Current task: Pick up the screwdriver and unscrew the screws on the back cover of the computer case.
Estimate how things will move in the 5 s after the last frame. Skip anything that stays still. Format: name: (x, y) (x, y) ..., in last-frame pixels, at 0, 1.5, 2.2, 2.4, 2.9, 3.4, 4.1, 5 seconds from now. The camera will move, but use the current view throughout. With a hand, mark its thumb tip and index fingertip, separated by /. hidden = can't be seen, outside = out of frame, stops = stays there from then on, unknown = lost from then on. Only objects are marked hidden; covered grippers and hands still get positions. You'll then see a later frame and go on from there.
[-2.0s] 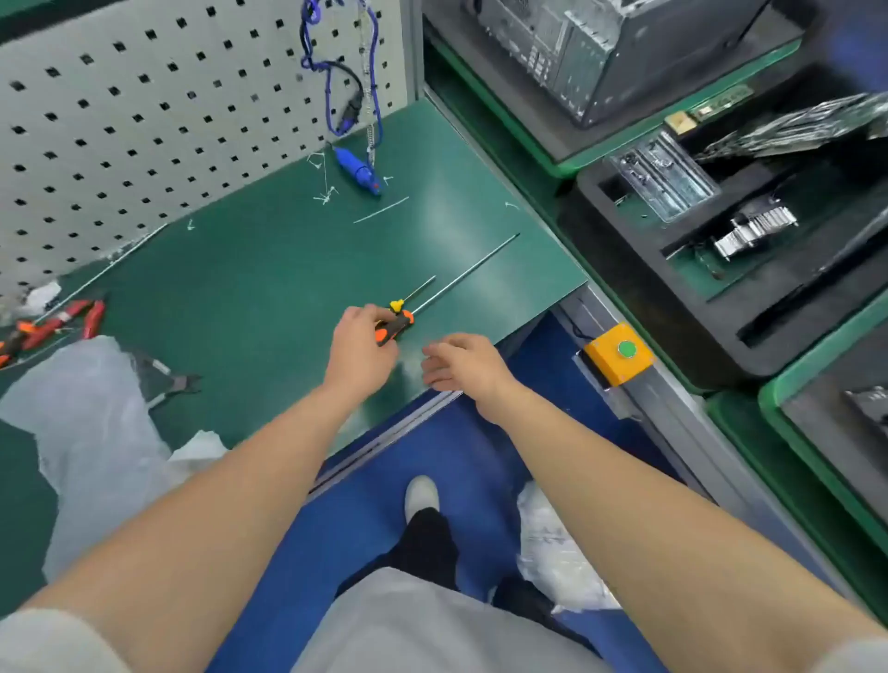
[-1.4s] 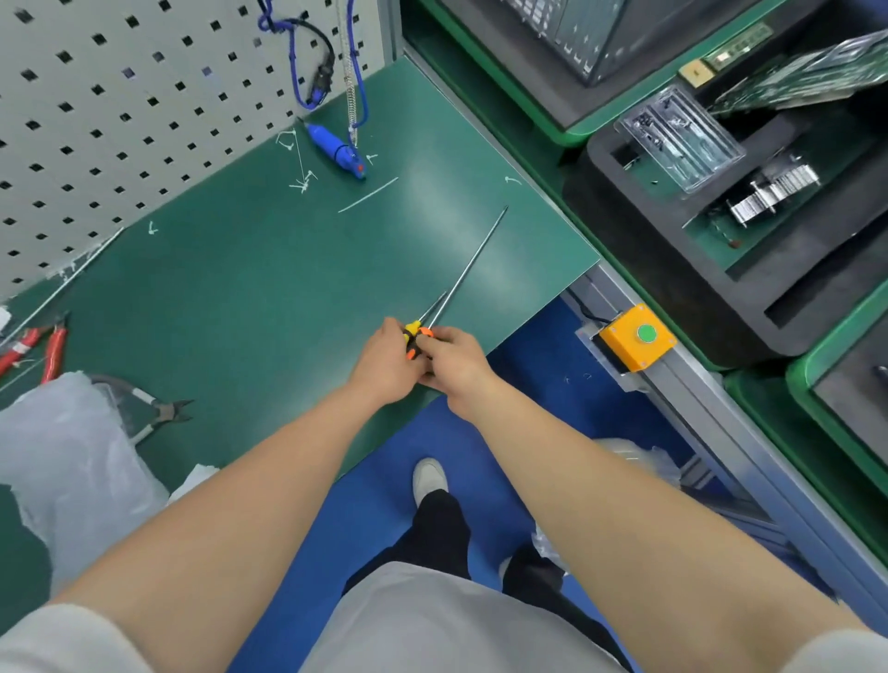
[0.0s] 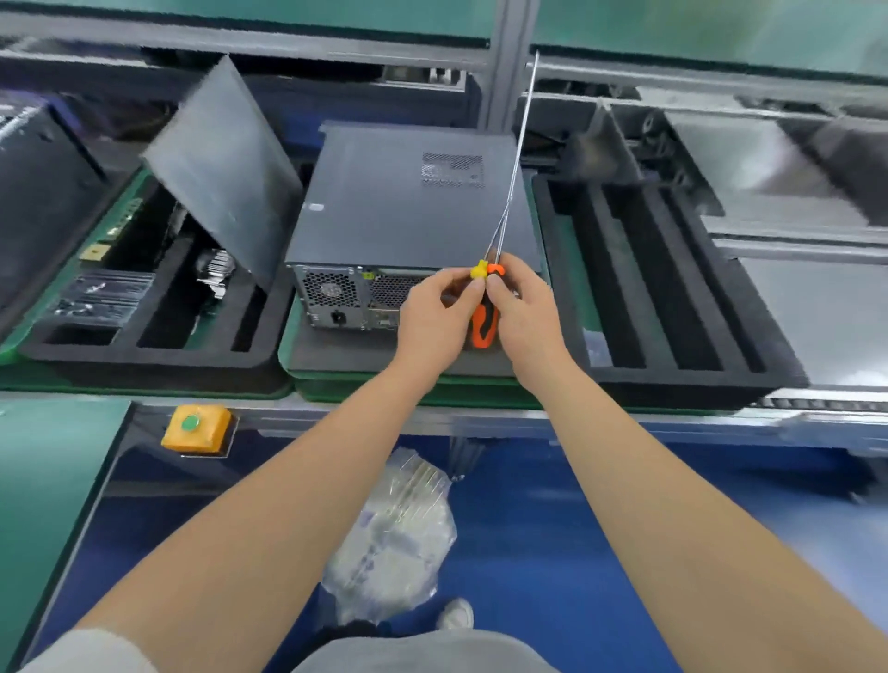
long orange-handled screwdriver: (495, 272) (542, 341) (552, 320) stops
short yellow and black screwdriver: (480, 269) (538, 321) (575, 286) (545, 311) (539, 332) (536, 330) (532, 326) (529, 332)
left hand: (479, 279)/(483, 274) (538, 333)/(531, 332) (524, 285)/(527, 289) (521, 281)/(527, 285) (526, 289)/(539, 285) (522, 289)/(537, 286) stops
right hand: (493, 277)/(481, 260) (548, 315)/(553, 317) (560, 290)/(558, 306) (548, 303)/(537, 321) (541, 325)/(534, 340) (537, 324)/(528, 335) (528, 329)/(532, 316) (527, 315)/(517, 342)

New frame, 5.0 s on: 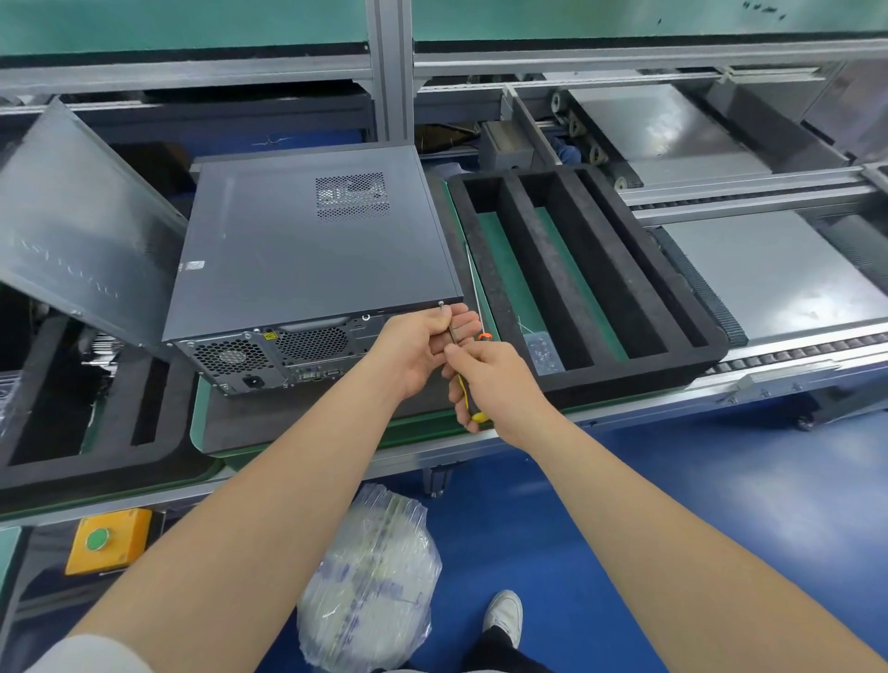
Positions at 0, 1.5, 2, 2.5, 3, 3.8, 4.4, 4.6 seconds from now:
right hand: (454, 350)/(449, 380) (462, 356)/(466, 347) (454, 332)/(441, 359) (457, 355)/(444, 373) (453, 351)/(462, 361) (467, 354)/(454, 376) (455, 336)/(460, 367) (464, 349)/(454, 363)

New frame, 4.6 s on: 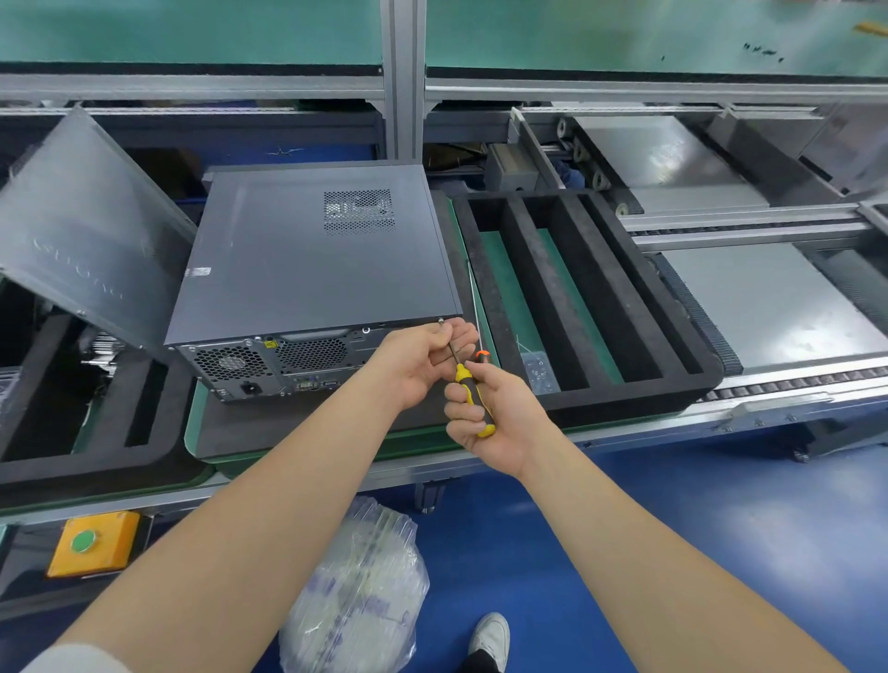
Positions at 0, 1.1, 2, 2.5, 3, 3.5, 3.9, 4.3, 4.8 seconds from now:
short yellow and black screwdriver: (463, 376) (461, 379) (459, 378) (418, 392) (295, 417) (271, 408) (270, 407) (256, 403) (250, 406)
left hand: (449, 334)/(466, 331) (441, 330)/(456, 330) (445, 320)/(458, 329) (378, 351)/(395, 344) (264, 351)/(290, 348) (257, 356)/(280, 348) (261, 355)/(281, 347) (260, 345)/(275, 349) (263, 348)/(274, 347)
right hand: (461, 366)/(451, 380) (462, 368)/(450, 384) (436, 378)/(459, 382) (409, 395)/(417, 407) (292, 399)/(273, 420) (270, 391)/(256, 414) (270, 391)/(253, 409) (249, 381)/(223, 408) (229, 414)/(228, 429)

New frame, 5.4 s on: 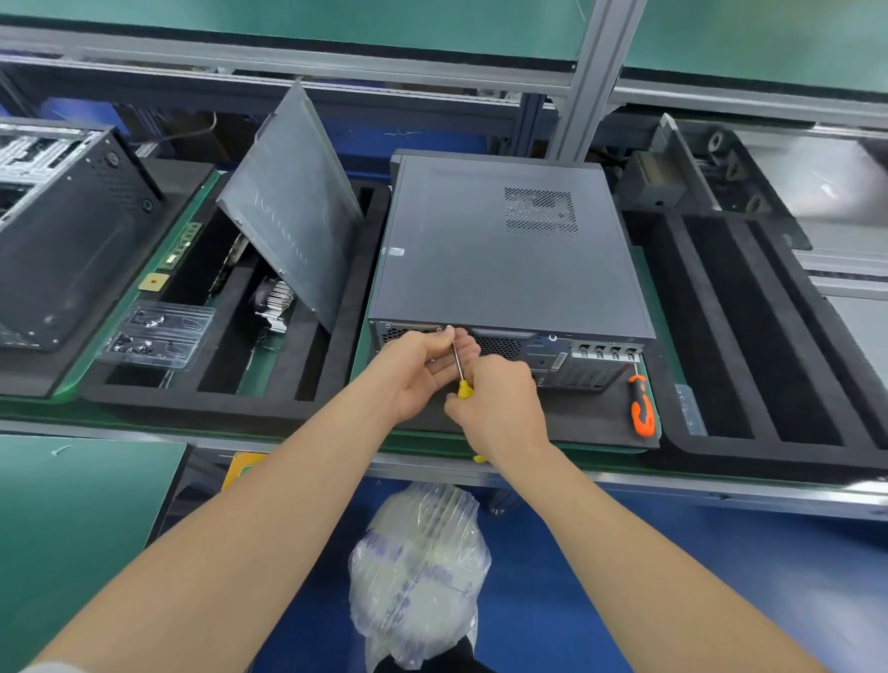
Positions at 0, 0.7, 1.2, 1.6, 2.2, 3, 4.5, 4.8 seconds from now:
right hand: (450, 392)/(463, 368) (430, 412)/(423, 414) (426, 401)/(466, 409) (435, 380)/(422, 403) (413, 401)/(429, 403) (439, 394)/(412, 403) (432, 402)/(424, 403) (411, 401)/(427, 398)

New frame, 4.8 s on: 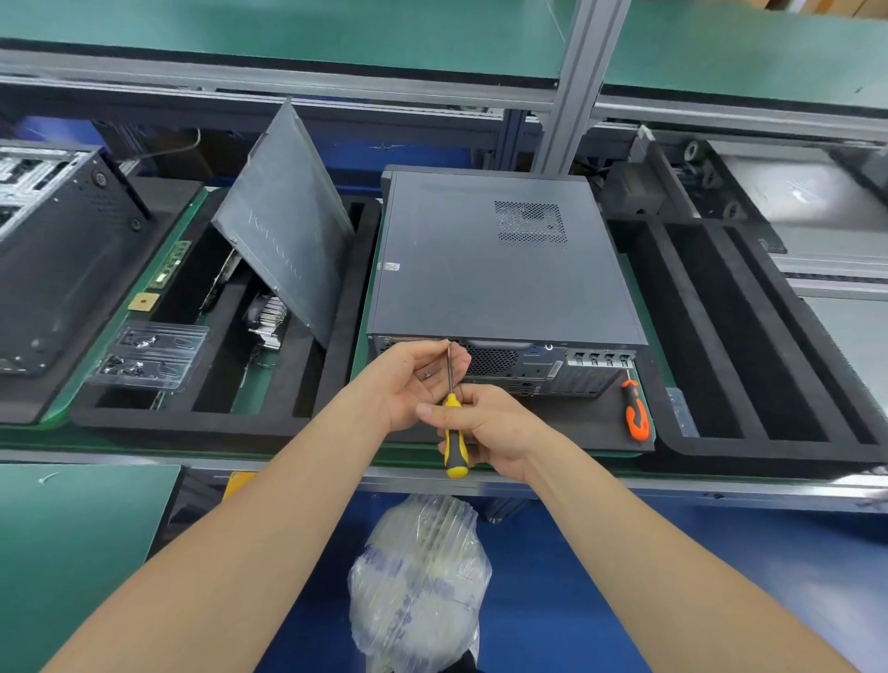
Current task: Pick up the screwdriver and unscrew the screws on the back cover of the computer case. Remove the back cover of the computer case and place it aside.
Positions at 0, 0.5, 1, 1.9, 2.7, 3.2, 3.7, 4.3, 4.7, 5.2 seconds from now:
short yellow and black screwdriver: (452, 404) (455, 429) (463, 435) (720, 367) (700, 353) (683, 335) (630, 320) (523, 378) stops
small silver screw: (448, 343) (438, 363) (443, 371) hidden hidden hidden hidden hidden hidden hidden
left hand: (452, 346)/(462, 351) (437, 367)/(455, 365) (436, 393)/(451, 380) (685, 392)/(695, 379) (674, 328)/(667, 352) (707, 259)/(691, 254) (582, 269)/(604, 259) (495, 302)/(508, 285) (497, 299)/(511, 273) (497, 302)/(510, 275)
right hand: (414, 414)/(428, 411) (422, 445)/(447, 438) (445, 443)/(445, 445) (699, 362)/(688, 376) (687, 358)/(671, 358) (681, 297)/(660, 309) (610, 295)/(603, 302) (501, 326)/(491, 355) (500, 329)/(493, 347) (500, 331)/(494, 348)

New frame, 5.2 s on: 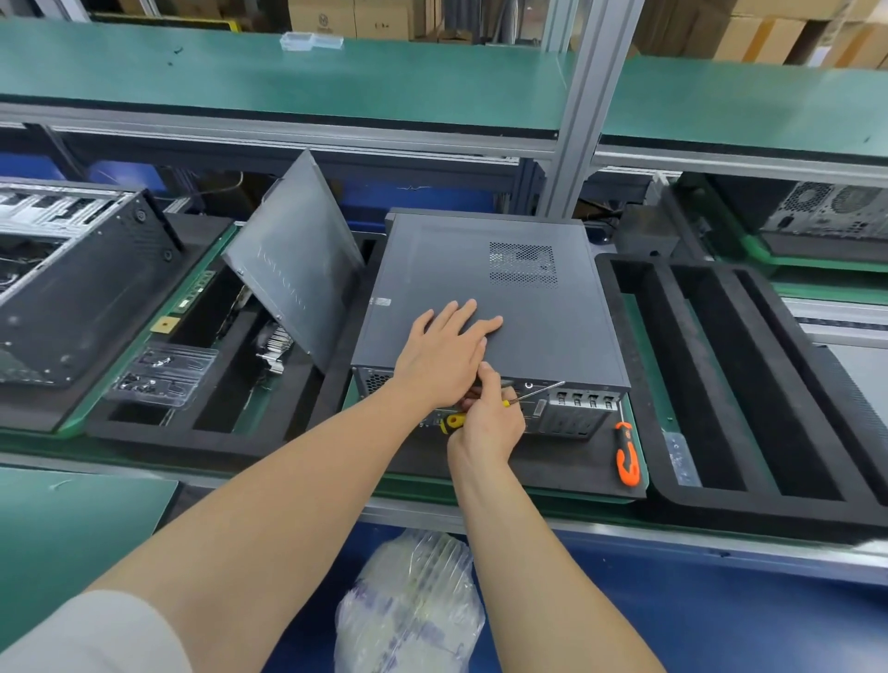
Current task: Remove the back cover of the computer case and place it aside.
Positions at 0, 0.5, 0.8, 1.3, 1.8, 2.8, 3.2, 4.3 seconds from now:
short yellow and black screwdriver: (497, 407) (494, 430) (542, 464) (535, 438) stops
left hand: (479, 337)/(494, 311) (478, 336)/(494, 312) (477, 338)/(491, 312) (478, 337)/(492, 314) (482, 318)/(495, 302) (477, 313)/(489, 291) stops
right hand: (480, 365)/(474, 382) (511, 397)/(491, 400) (556, 447)/(553, 453) (531, 444)/(560, 459) (477, 359)/(467, 388) (478, 364)/(479, 388) (476, 359)/(479, 375) (462, 352)/(492, 336)

